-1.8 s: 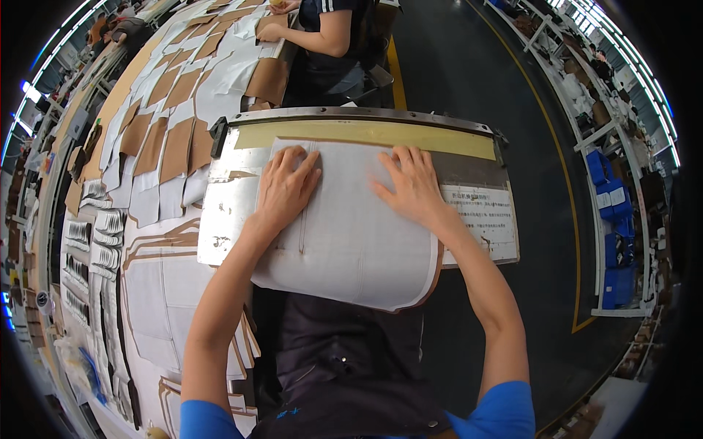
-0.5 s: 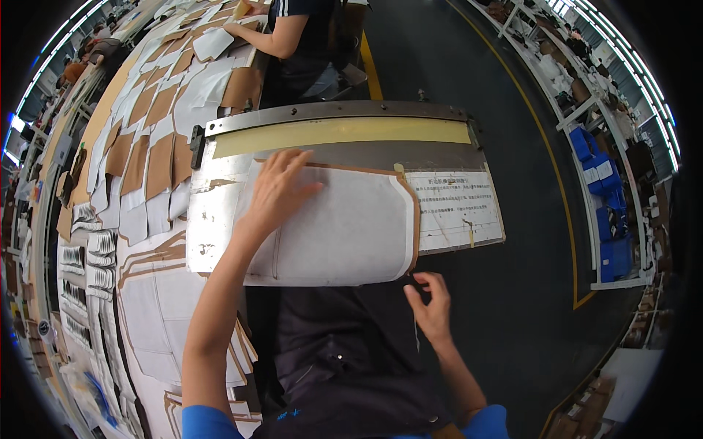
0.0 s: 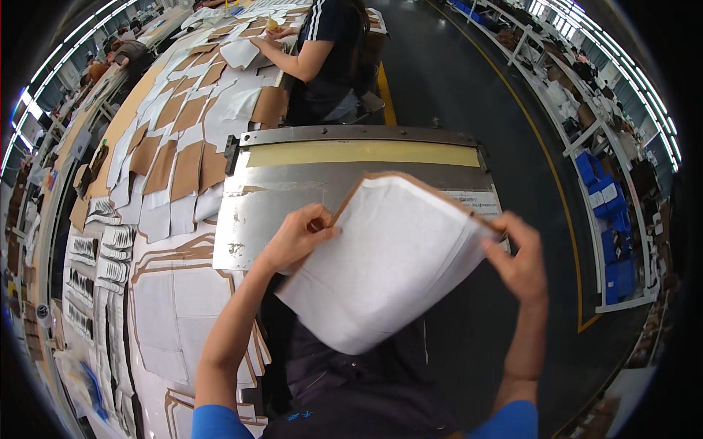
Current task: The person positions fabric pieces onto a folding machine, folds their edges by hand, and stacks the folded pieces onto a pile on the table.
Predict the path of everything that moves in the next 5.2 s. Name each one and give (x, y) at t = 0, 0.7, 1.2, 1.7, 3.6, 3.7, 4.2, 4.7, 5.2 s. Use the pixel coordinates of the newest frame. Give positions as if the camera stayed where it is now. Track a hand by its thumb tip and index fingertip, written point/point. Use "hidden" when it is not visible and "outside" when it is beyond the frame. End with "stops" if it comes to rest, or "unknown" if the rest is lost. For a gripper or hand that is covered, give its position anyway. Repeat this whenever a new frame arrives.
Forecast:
white fabric panel with brown edges: (379, 258) (356, 230) (361, 224) (358, 223) (356, 225) (356, 225) (360, 222) (361, 225) (356, 230)
left hand: (336, 236)/(327, 231) (363, 355)/(373, 359) (346, 178)/(339, 161) (348, 169)/(338, 148) (336, 159)/(331, 142) (337, 159)/(332, 142) (343, 162)/(338, 149) (341, 164)/(338, 152) (337, 190)/(338, 173)
right hand: (487, 244)/(487, 232) (346, 184)/(339, 171) (402, 191)/(400, 177) (365, 163)/(363, 147) (382, 166)/(383, 145) (383, 166)/(384, 145) (380, 174)/(388, 149) (381, 176)/(388, 153) (388, 204)/(396, 180)

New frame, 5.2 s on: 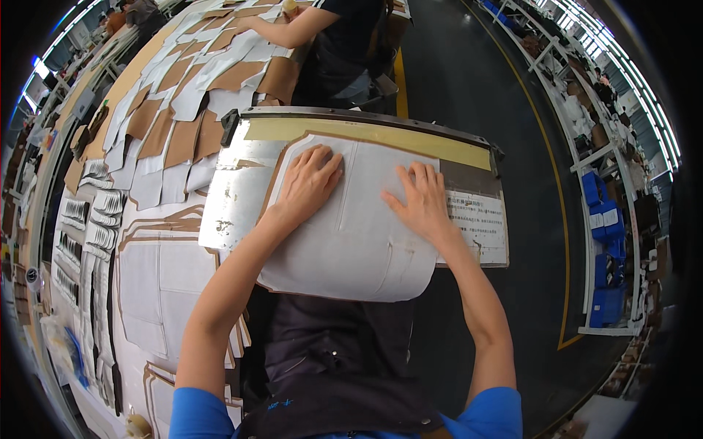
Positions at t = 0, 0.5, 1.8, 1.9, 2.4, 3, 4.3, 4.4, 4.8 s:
white fabric panel with brown edges: (351, 219) (341, 225) (339, 226) (336, 227) (330, 230) (289, 294) (181, 432) stops
left hand: (337, 174)/(340, 157) (338, 184)/(346, 164) (323, 169)/(323, 148) (316, 166)/(314, 146) (288, 281)/(286, 274) (239, 351)/(236, 349) (224, 368)/(217, 360) (219, 368)/(214, 358) (197, 353)/(206, 352)
right hand: (389, 196)/(401, 172) (382, 184)/(378, 173) (400, 198)/(392, 181) (426, 213)/(418, 198) (386, 205)/(395, 180) (398, 178)/(399, 177) (231, 295)/(230, 288) (229, 301)/(229, 294) (238, 306)/(236, 301)

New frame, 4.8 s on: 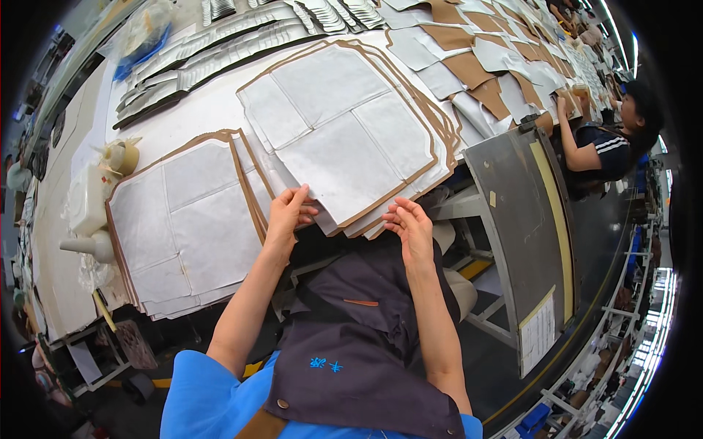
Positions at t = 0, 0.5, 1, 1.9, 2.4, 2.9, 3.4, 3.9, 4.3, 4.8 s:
white fabric panel with brown edges: (338, 130) (344, 116) (516, 177) (504, 266) stops
left hand: (307, 186)/(309, 194) (304, 130)/(316, 128) (447, 98)/(445, 96) (544, 241)/(554, 220) (548, 228)/(556, 209) (550, 222)/(557, 207) (547, 226)/(554, 203) (549, 224)/(557, 205) (547, 222)/(555, 212) (545, 222)/(554, 212)
right hand: (400, 206)/(396, 200) (423, 126)/(419, 124) (586, 261)/(585, 247) (548, 255)/(561, 247) (549, 246)/(561, 241) (554, 254)/(566, 252) (550, 256)/(563, 253) stops

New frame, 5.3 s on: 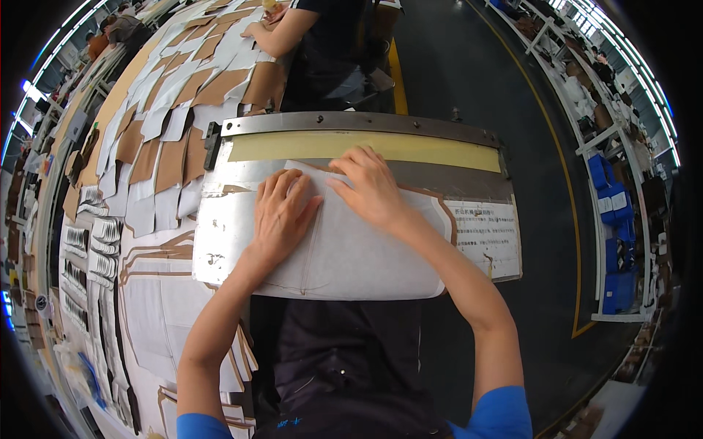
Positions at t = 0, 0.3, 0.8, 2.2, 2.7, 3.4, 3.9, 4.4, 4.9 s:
white fabric panel with brown edges: (351, 239) (350, 238) (345, 238) (349, 240) (355, 241) (432, 261) (346, 232) (355, 229) (359, 229)
left hand: (313, 200)/(308, 176) (306, 195)/(297, 169) (300, 193)/(297, 171) (303, 196)/(322, 166) (315, 190)/(310, 162) (342, 285)/(341, 275) (368, 355)/(375, 349) (346, 168)/(338, 144) (343, 156)/(339, 134)
right hand: (331, 186)/(335, 169) (296, 162)/(299, 158) (306, 168)/(303, 163) (346, 181)/(339, 170) (483, 242)/(480, 231) (524, 210)/(527, 193) (307, 185)/(299, 166) (361, 195)/(364, 160) (360, 165)/(367, 137)

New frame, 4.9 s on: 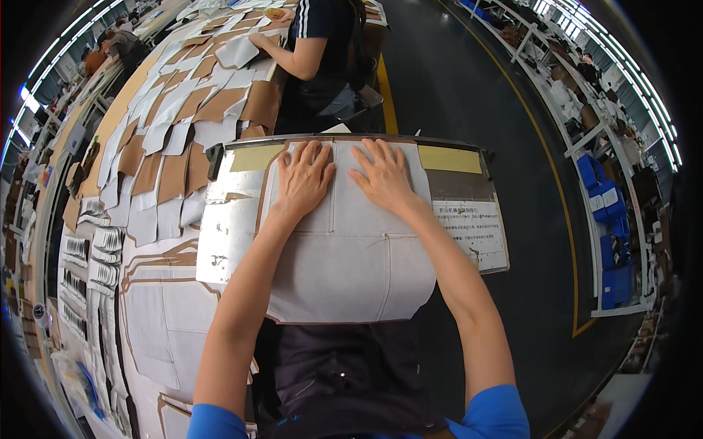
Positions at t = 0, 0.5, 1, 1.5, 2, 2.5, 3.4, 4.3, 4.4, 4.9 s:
white fabric panel with brown edges: (349, 233) (347, 232) (354, 233) (346, 230) (345, 233) (341, 240) (332, 243) (312, 279) (234, 340) outside
left hand: (332, 167)/(327, 147) (331, 164)/(331, 144) (333, 162)/(330, 143) (327, 169)/(320, 149) (326, 176)/(318, 156) (322, 192)/(318, 170) (284, 184)/(282, 171) (267, 317)/(268, 310) (207, 384)/(208, 382) outside
right hand: (348, 174)/(353, 149) (337, 166)/(342, 145) (378, 179)/(381, 154) (381, 176)/(383, 155) (381, 180)/(384, 158) (385, 206)/(391, 183) (435, 214)/(429, 198) (367, 190)/(373, 188) (323, 220)/(329, 218) (207, 413)/(210, 409)

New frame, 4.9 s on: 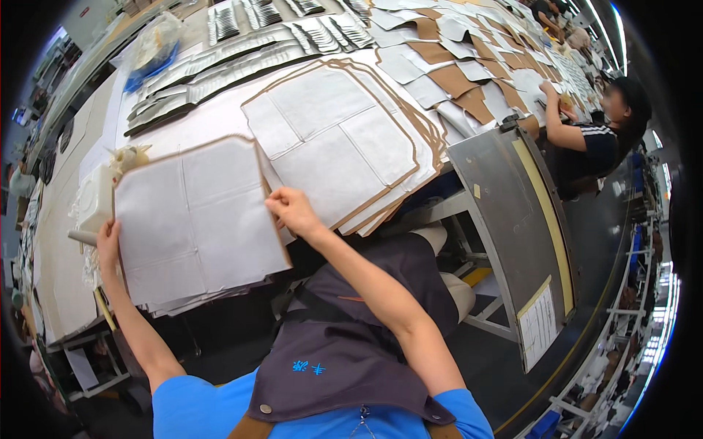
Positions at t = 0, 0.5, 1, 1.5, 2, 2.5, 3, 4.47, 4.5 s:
white fabric panel with brown edges: (330, 140) (328, 144) (408, 116) (515, 252) (504, 250) stops
left hand: (118, 222)/(117, 220) (295, 209)/(303, 207) (312, 125)/(327, 132) (518, 188)/(514, 179) (538, 217)/(546, 199) (536, 215)/(544, 200) (539, 213)/(547, 200) (534, 211)/(540, 197) (534, 210)/(540, 197)
right hand: (268, 201)/(270, 203) (395, 178)/(391, 179) (506, 145)/(492, 156) (488, 351)/(483, 348) (545, 243)/(558, 235) (539, 241)/(551, 233) (537, 225)/(550, 221) (542, 252)/(553, 246) (542, 252)/(553, 245)

